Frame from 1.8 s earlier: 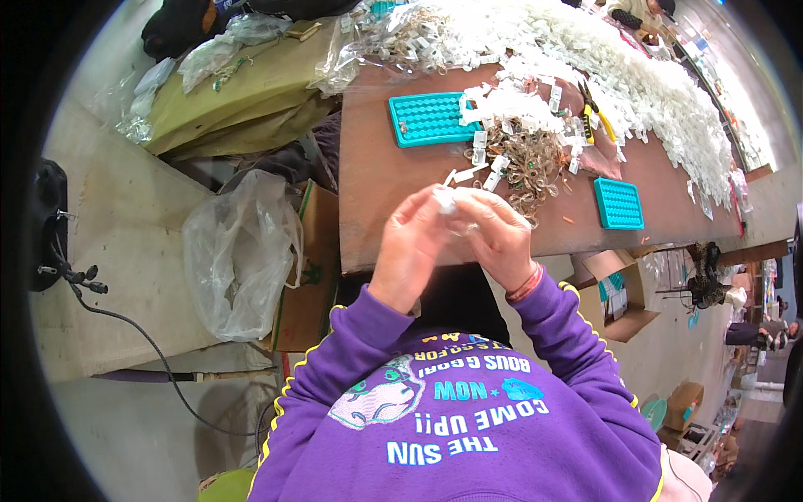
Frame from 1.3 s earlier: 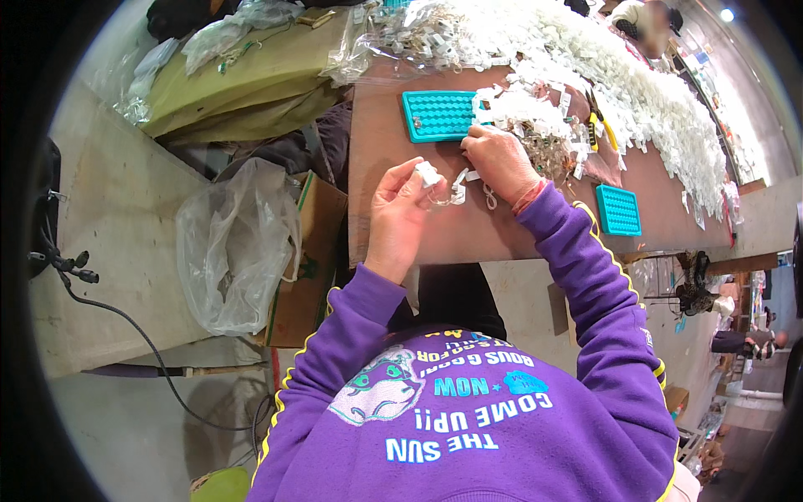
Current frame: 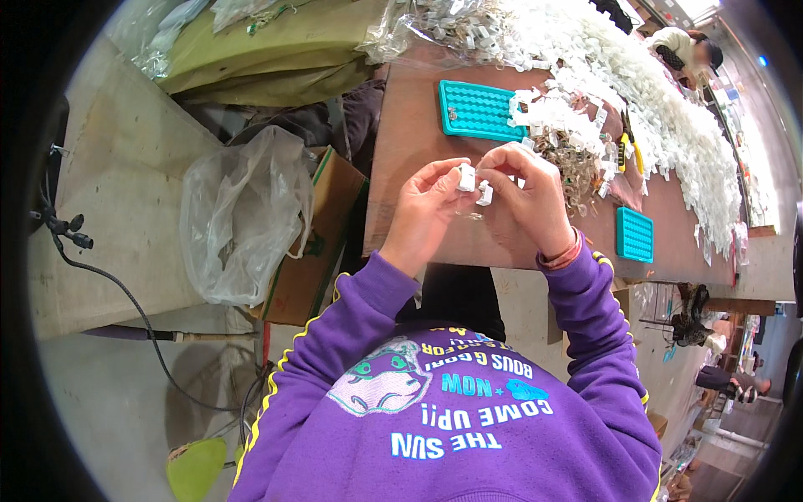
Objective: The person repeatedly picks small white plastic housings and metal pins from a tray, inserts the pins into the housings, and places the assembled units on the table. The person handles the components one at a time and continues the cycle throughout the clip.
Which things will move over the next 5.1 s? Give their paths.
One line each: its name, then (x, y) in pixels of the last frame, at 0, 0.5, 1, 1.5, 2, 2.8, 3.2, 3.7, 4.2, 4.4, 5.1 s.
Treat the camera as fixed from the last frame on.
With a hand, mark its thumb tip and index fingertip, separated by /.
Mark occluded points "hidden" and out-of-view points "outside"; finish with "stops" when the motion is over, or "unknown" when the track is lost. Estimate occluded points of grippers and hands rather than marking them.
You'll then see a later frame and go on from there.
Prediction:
white plastic housing: hidden hidden hidden hidden (506, 109) (461, 171) (453, 160) (443, 171) (440, 181) (434, 181) (435, 170)
cord with orange pendant: hidden hidden hidden hidden hidden hidden (555, 219) (505, 174) (498, 201) (491, 193) (372, 178)
left hand: (449, 171)/(464, 163) (453, 171)/(466, 164) (459, 180)/(471, 173) (506, 72)/(513, 43) (506, 114)/(505, 104) (440, 174)/(447, 165) (467, 167)/(474, 153) (472, 165)/(482, 156) (475, 175)/(481, 162) (468, 178)/(474, 167) (442, 164)/(454, 157)
right hand: (485, 174)/(485, 168) (481, 182)/(483, 176) (485, 195)/(485, 188) (538, 217)/(539, 211) (553, 210)/(554, 205) (523, 158)/(523, 157) (565, 163)/(557, 163) (536, 200)/(531, 199) (525, 208)/(506, 198) (505, 211)/(501, 202) (410, 171)/(410, 157)

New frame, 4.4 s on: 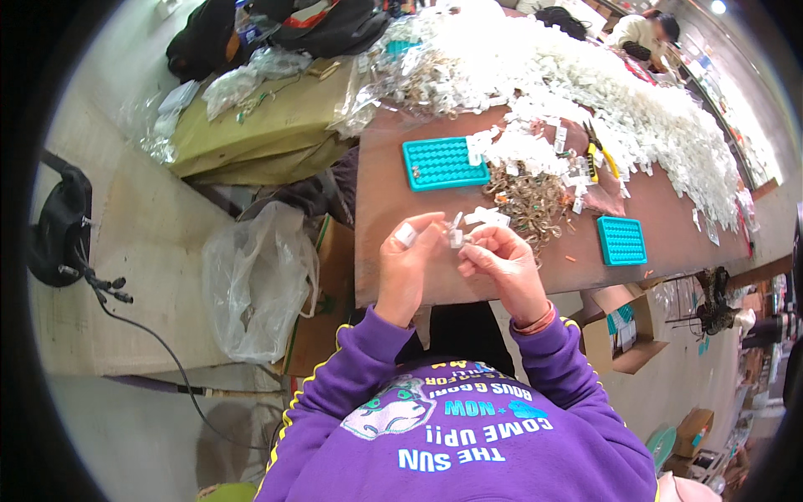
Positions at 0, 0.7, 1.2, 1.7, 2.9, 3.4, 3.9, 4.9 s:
white plastic housing: (405, 235) (411, 225) (401, 226) (389, 237) (455, 241) (425, 241) (391, 241) (411, 244)
cord with orange pendant: (457, 236) (352, 241) hidden hidden hidden hidden hidden hidden
cord with green pendant: hidden hidden hidden (492, 239) (504, 203) (446, 247) (455, 241) (452, 259)
left hand: (432, 227)/(439, 216) (415, 218)/(425, 210) (418, 218)/(431, 214) (404, 228)/(416, 223) (443, 222)/(456, 216) (417, 218)/(432, 215) (426, 231)/(430, 218) (444, 237)/(451, 239)
right hand: (471, 250)/(468, 242) (379, 231)/(377, 220) (388, 158)/(384, 142) (493, 248)/(495, 235) (517, 208)/(515, 198) (477, 259)/(472, 253) (475, 258)/(473, 239) (469, 268)/(466, 260)

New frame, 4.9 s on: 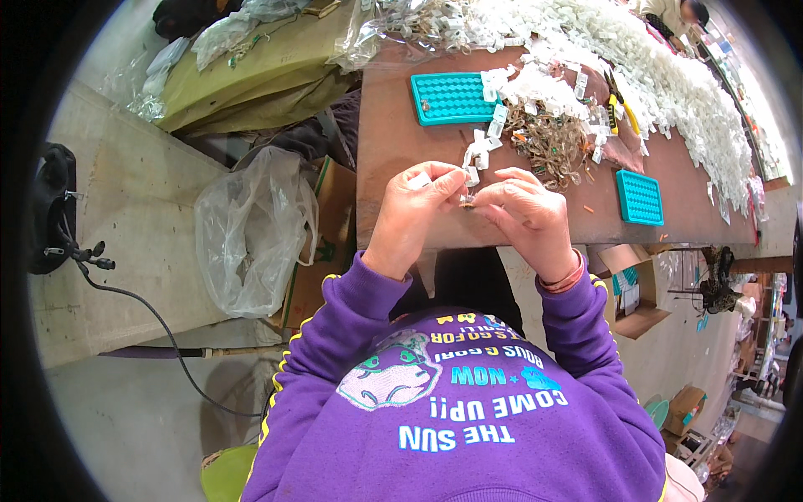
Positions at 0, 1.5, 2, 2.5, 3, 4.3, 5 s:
white plastic housing: (419, 181) (419, 219) (433, 179) (460, 182) (480, 202) (413, 120) (413, 119)
cord with green pendant: (465, 198) (490, 188) (482, 188) (470, 203) (483, 258) (433, 167) (436, 161)
left hand: (457, 173)/(465, 176) (437, 243)/(444, 199) (445, 192)/(454, 178) (459, 200)/(452, 187) (472, 213)/(466, 204) (401, 123)/(409, 122) (403, 127)/(409, 121)
right hand: (484, 209)/(482, 200) (503, 186)/(490, 183) (493, 185)/(485, 185) (478, 199)/(473, 201) (477, 211)/(481, 213) (454, 106)/(454, 95) (437, 99)/(436, 96)

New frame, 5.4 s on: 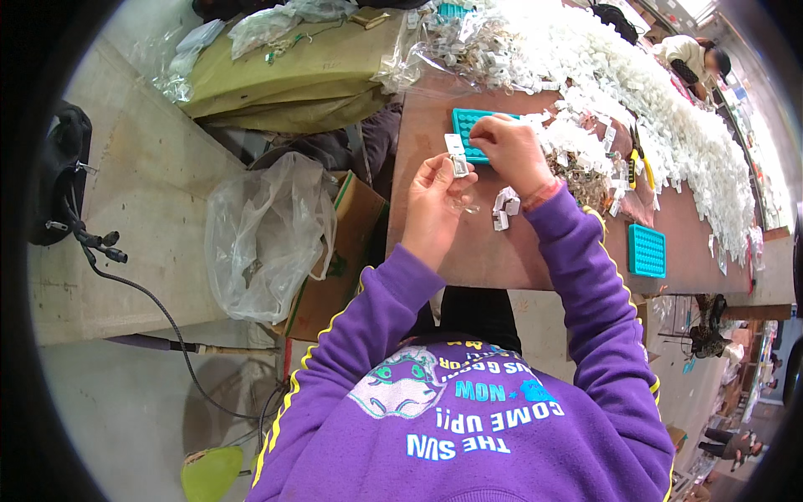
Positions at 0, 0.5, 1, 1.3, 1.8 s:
right hand: (474, 140)/(474, 138) (477, 174)/(477, 169) (478, 173)/(475, 161) (482, 170)/(482, 147) (515, 146)/(517, 140)

